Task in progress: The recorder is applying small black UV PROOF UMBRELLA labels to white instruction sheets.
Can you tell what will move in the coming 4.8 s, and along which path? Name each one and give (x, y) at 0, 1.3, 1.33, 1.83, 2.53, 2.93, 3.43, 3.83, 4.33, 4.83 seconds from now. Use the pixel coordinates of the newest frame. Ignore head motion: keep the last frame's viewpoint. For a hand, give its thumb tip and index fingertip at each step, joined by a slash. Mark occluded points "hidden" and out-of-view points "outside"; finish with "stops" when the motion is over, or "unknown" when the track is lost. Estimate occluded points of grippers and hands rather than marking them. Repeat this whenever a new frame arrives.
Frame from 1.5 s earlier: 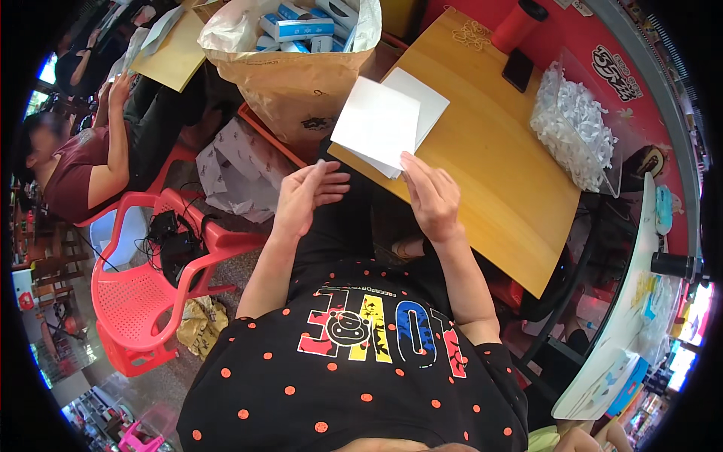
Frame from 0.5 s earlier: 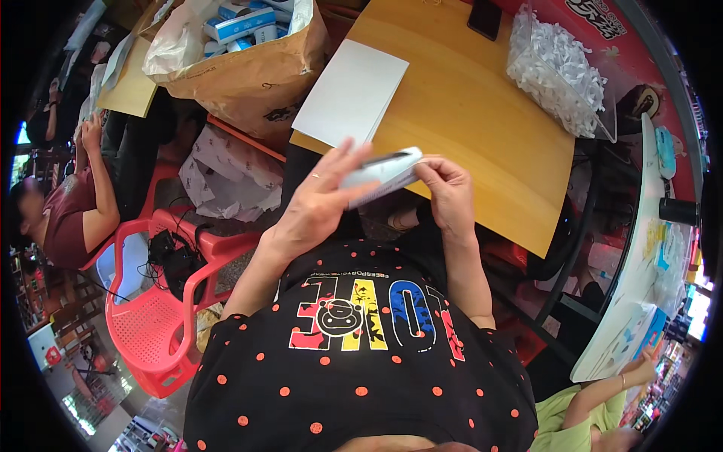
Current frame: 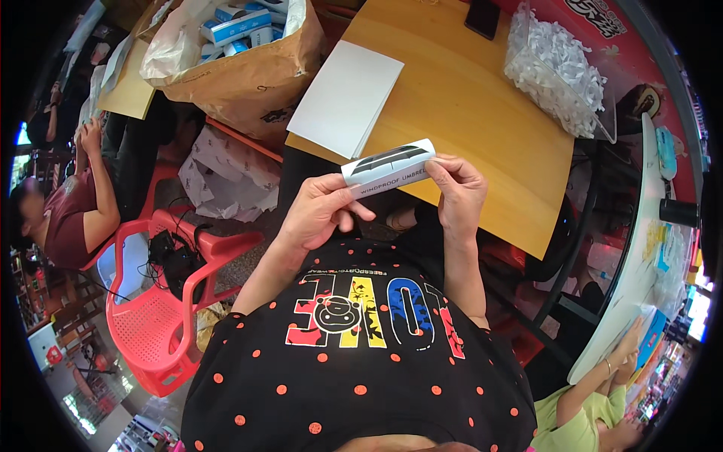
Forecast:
white printed umbrella paper sleeve: (389, 168) (382, 165) (381, 165) (383, 164) (384, 166) (380, 171) (368, 204) (360, 206) (345, 196) (331, 193)
left hand: (352, 187)/(368, 179) (352, 173)/(366, 167) (352, 172)/(366, 167) (349, 166)/(366, 160) (354, 165)/(370, 163) (358, 173)/(369, 169) (344, 206)/(355, 202) (336, 208)/(348, 205) (322, 201)/(332, 198) (306, 197)/(317, 194)
right hand: (431, 166)/(431, 163) (420, 164)/(420, 157) (420, 163)/(419, 157) (420, 162)/(422, 155) (410, 174)/(405, 167) (406, 179)/(402, 174) (391, 214)/(393, 208) (380, 214)/(385, 210) (371, 182)/(371, 179) (368, 147)/(370, 141)

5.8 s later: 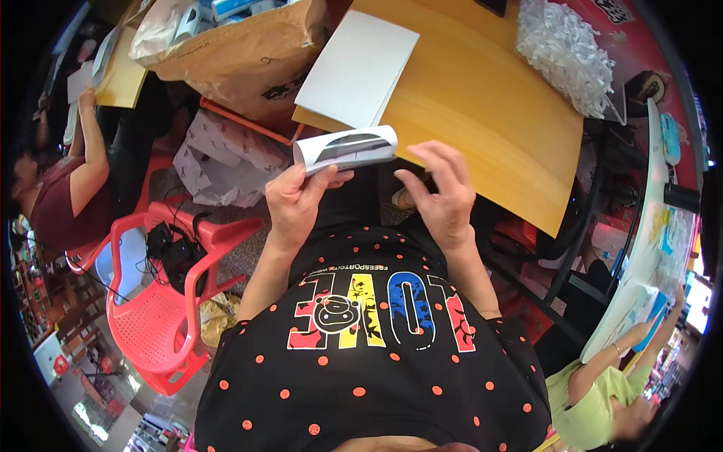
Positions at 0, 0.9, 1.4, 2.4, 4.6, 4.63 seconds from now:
white printed umbrella paper sleeve: (346, 150) (375, 129) (370, 127) (366, 128) (369, 137) (366, 137)
white adhesive backing strip: hidden hidden hidden (395, 140) (538, 12) (538, 12)
left hand: (330, 167)/(335, 155) (366, 148)/(368, 143) (365, 147)/(360, 151) (367, 154)/(356, 148) (354, 160)/(355, 142) (351, 157)/(353, 142)
right hand: (409, 169)/(418, 152) (421, 157)/(422, 148) (414, 150)/(414, 143) (410, 147)/(412, 140) (576, 50)/(570, 46) (582, 31)/(577, 28)

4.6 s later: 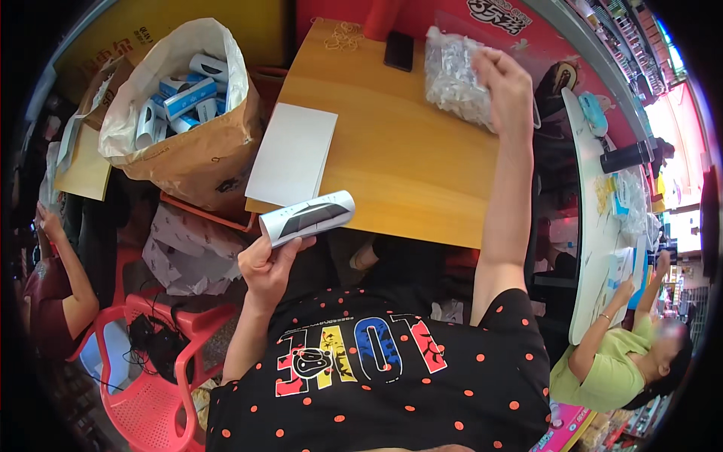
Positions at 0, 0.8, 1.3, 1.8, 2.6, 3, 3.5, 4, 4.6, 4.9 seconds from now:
white printed umbrella paper sleeve: (307, 218) (300, 196) (304, 202) (306, 203) (325, 203) (315, 206) (327, 206) (164, 105) (197, 103) (197, 103)
left hand: (298, 237)/(298, 224) (269, 207)/(278, 202) (276, 213)/(285, 207) (280, 214)/(287, 209) (271, 212)/(297, 207) (287, 220)/(295, 219) (312, 225)/(315, 218) (147, 151)/(157, 138) (212, 193)/(207, 179) (236, 243)/(236, 234)
right hand: (473, 68)/(468, 66) (342, 196)/(346, 190) (344, 195)/(347, 198) (332, 203)/(333, 194) (357, 186)/(344, 193) (345, 202)/(343, 199) (342, 209)/(351, 199) (391, 199)/(382, 195) (310, 213)/(306, 173) (311, 210)/(308, 191)

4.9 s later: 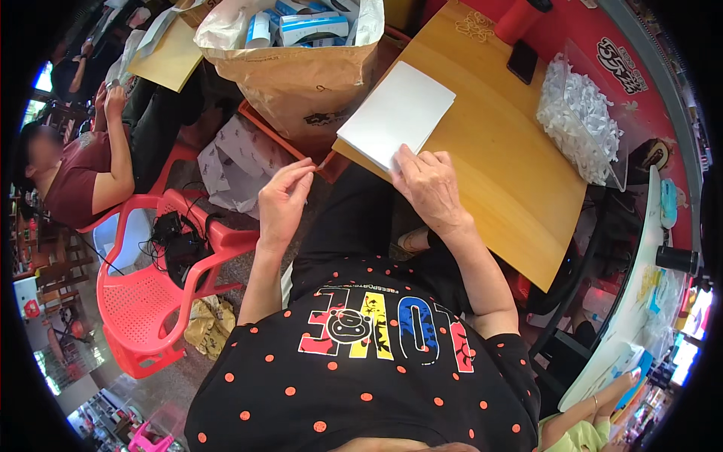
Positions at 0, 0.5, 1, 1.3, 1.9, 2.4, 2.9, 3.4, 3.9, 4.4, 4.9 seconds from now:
white printed umbrella paper sleeve: (396, 115) (383, 176) (417, 196) (412, 192) (417, 180) (415, 181) (413, 184) stops
left hand: (310, 175)/(313, 166) (353, 142)/(383, 142) (394, 202)/(416, 200) (384, 190)/(411, 179) (390, 195)/(398, 185) (393, 191)/(398, 185) (386, 188)/(398, 183) (377, 180)/(393, 178) (383, 180)/(396, 180) stops
right hand: (398, 172)/(403, 153) (440, 213)/(433, 202) (463, 202)/(456, 197) (455, 191)/(450, 187) (458, 189)/(458, 188) (451, 187)/(450, 183) (448, 186)/(447, 188) (441, 185)/(440, 185) (430, 190)/(430, 186) stops

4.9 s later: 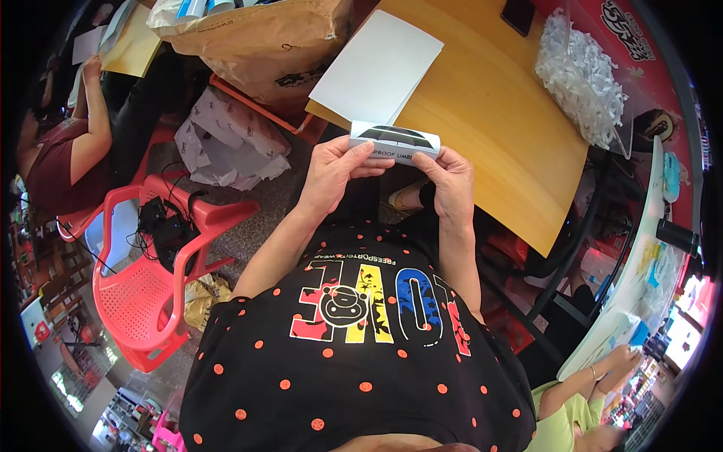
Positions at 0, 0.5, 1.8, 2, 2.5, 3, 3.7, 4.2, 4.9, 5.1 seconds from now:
white printed umbrella paper sleeve: (394, 142) (391, 146) (402, 128) (401, 131) (399, 136) (394, 139) (392, 138) (396, 142) (393, 137) (391, 137)
left hand: (367, 142)/(381, 142) (372, 153)/(382, 148) (387, 150)/(394, 136) (388, 152)/(395, 136) (385, 160)/(389, 141) (380, 160)/(387, 143) (375, 160)/(379, 144) (382, 163)/(387, 147) (377, 160)/(384, 143) (377, 158)/(383, 141)
right hand: (418, 155)/(416, 150) (416, 155)/(416, 147) (440, 157)/(449, 156) (442, 157)/(450, 157) (455, 149)/(454, 146) (434, 156)/(431, 157) (440, 148)/(434, 147) (434, 154)/(432, 154) (435, 154)/(432, 157) (443, 148)/(441, 149)

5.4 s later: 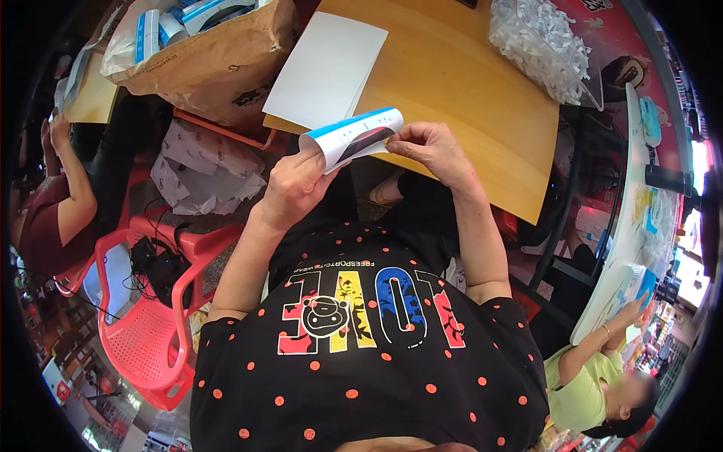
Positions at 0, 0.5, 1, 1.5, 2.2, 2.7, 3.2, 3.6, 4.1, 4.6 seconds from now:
white printed umbrella paper sleeve: (352, 139) (354, 140) (357, 135) (355, 138) (342, 110) (344, 116) (365, 121) (362, 147) (368, 182) outside
white adhesive backing strip: hidden (384, 149) (375, 150) outside hidden hidden hidden hidden hidden hidden
left hand: (343, 161)/(343, 144) (340, 165)/(343, 147) (349, 159)/(345, 140) (335, 152)/(342, 139) (315, 117)/(328, 113) (319, 122)/(331, 116) (346, 128)/(355, 122) (356, 157)/(352, 146) (329, 183)/(332, 186) (135, 48)/(144, 42)
right hand: (390, 143)/(391, 145) (399, 152)/(399, 160) (386, 163)/(389, 150) (584, 51)/(591, 52) (394, 120)/(401, 112) (397, 117)/(399, 115) (379, 126)/(385, 114) (375, 154)/(382, 143) (405, 191)/(413, 206) (411, 157)/(398, 155)

